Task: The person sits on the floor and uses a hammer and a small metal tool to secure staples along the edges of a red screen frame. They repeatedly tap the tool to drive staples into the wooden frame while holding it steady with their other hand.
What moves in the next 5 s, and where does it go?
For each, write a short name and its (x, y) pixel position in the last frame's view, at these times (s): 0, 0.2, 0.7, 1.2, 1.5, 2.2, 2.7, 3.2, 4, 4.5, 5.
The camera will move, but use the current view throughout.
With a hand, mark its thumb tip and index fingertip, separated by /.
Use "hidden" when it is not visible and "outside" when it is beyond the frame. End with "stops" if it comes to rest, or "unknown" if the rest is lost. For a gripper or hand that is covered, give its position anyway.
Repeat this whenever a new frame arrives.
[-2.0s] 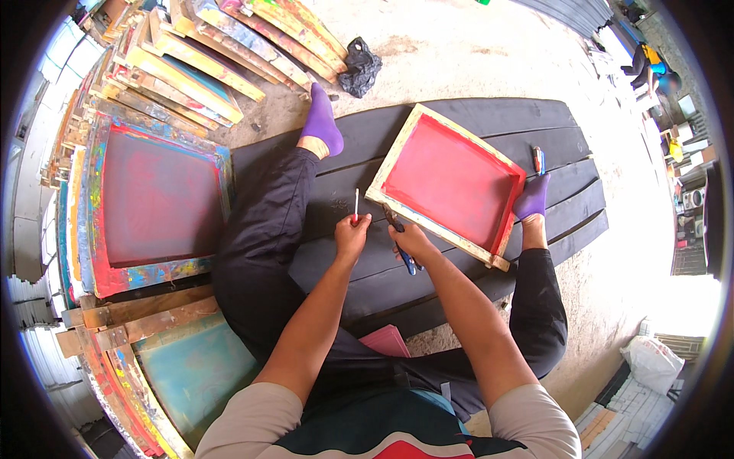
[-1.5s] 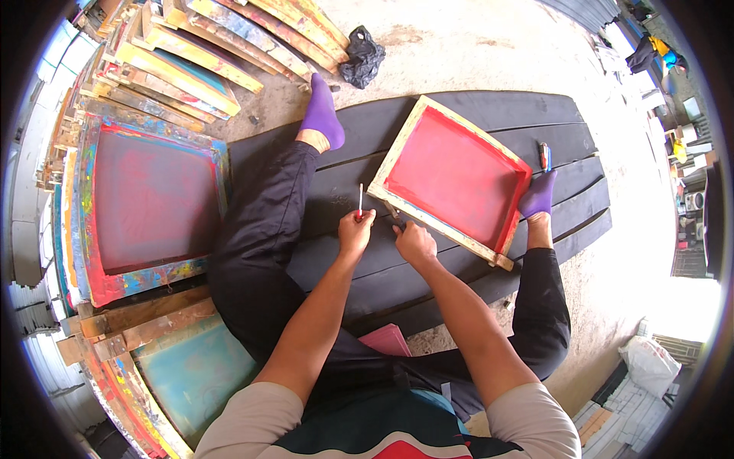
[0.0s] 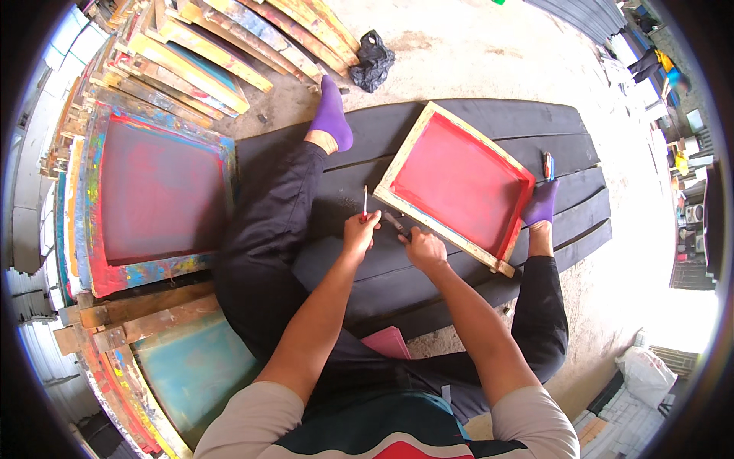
small red-handled screwdriver: (366, 209) (360, 208) (331, 196) (344, 200) (345, 201) (356, 207) (356, 204) (359, 205) stops
left hand: (380, 212)/(379, 221) (379, 213)/(378, 221) (349, 202)/(338, 202) (359, 205)/(350, 206) (360, 204)/(352, 206) (370, 210)/(365, 213) (370, 207)/(366, 210) (371, 206)/(368, 211) (373, 212)/(374, 220) stops
right hand: (400, 238)/(415, 239) (394, 244)/(408, 245) (402, 226)/(403, 235) (404, 218)/(406, 236) (400, 228)/(411, 241) (404, 226)/(409, 236) (402, 221)/(413, 236) (402, 226)/(413, 230) (401, 223)/(407, 233) (401, 223)/(414, 237) (392, 240)/(405, 237)

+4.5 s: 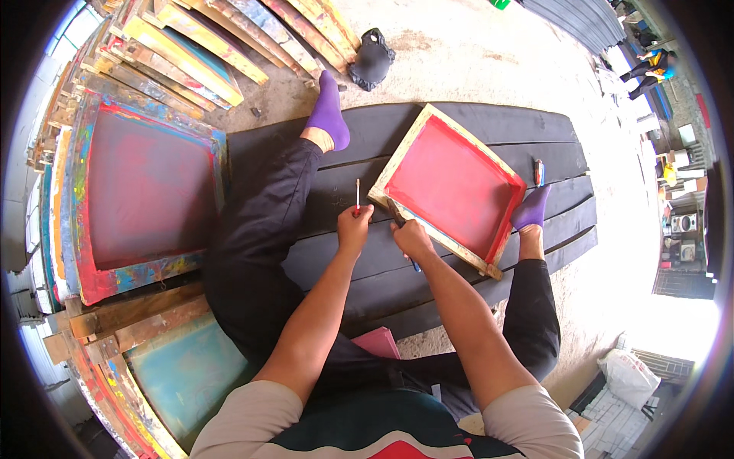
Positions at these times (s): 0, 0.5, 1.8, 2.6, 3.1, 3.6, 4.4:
pliers with blue-black handles: (401, 224) (389, 232) (397, 232) (380, 233) (376, 235) (393, 226) (385, 220)
small red-handled screwdriver: (358, 203) (355, 207) (325, 197) (341, 201) (334, 201) (323, 197) (328, 199)
left hand: (370, 204)/(368, 214) (369, 208)/(367, 216) (342, 198)/(336, 206) (355, 204)/(354, 212) (350, 202)/(349, 210) (334, 201)/(328, 205) (343, 202)/(341, 207)
right hand: (392, 224)/(403, 238) (383, 241)/(395, 238) (393, 222)/(388, 233) (381, 239)/(392, 239) (373, 242)/(381, 248) (385, 221)/(387, 229) (385, 226)/(398, 223)

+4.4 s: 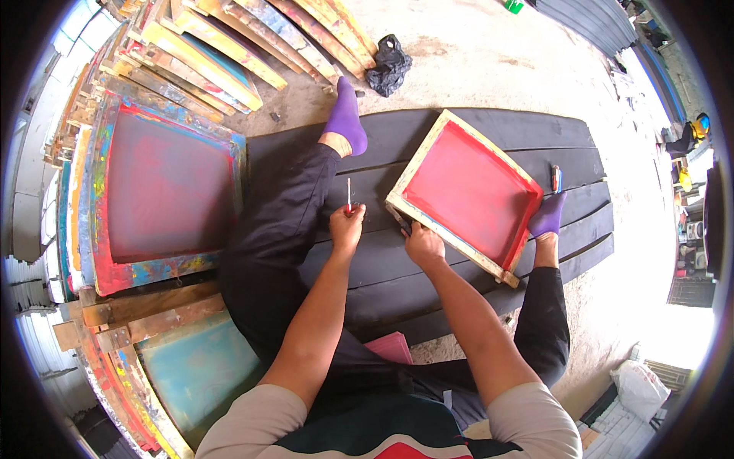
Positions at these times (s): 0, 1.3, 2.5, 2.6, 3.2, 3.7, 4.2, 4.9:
pliers with blue-black handles: (405, 226) (404, 240) (407, 229) (401, 234) (397, 246) (425, 263) (475, 261) (485, 262)
small red-handled screwdriver: (349, 203) (357, 200) (362, 203) (366, 203) (356, 196) (360, 196) (377, 194) (407, 162)
left hand: (364, 206)/(361, 211) (370, 205)/(363, 213) (375, 206)/(371, 216) (380, 208)/(378, 216) (367, 203)/(362, 208) (368, 202)/(357, 206) (385, 201)/(377, 202) (409, 175)/(395, 167)
right hand: (405, 232)/(417, 229) (399, 243)/(404, 248) (403, 235)/(413, 233) (401, 241)/(411, 240) (394, 255)/(400, 250) (418, 274)/(433, 263) (465, 254)/(473, 260) (475, 250)/(488, 268)

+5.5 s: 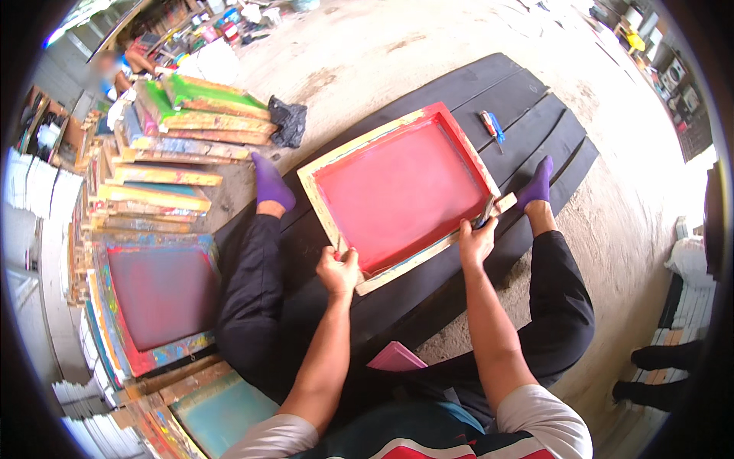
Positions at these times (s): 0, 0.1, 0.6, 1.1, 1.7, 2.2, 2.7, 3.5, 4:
wooden screen frame with red mesh: (400, 192) (401, 198) (410, 208) (410, 208) (411, 207) (413, 193) stops
pliers with blue-black handles: (483, 218) (485, 209) (482, 217) (359, 269) (355, 282) (369, 276) (376, 292) (365, 259) (350, 252)
small red-handled screwdriver: (338, 251) (349, 259) (368, 264) (341, 263) (347, 257) (353, 250) (358, 258) (442, 228) (433, 242)
left hand: (352, 247)/(340, 255) (362, 254)/(351, 264) (379, 260)/(367, 271) (333, 259)/(356, 269) (355, 250)/(358, 259) (365, 245)/(367, 250) (362, 250)/(370, 250) (392, 251)/(370, 249) (377, 245)/(364, 239)
right hand: (466, 221)/(487, 219) (471, 216)/(490, 212) (469, 218)/(486, 216) (363, 264)/(369, 257) (438, 243)/(470, 238) (451, 222)/(477, 211) (393, 277)/(395, 268) (452, 237)/(445, 221) (440, 244)/(436, 232)

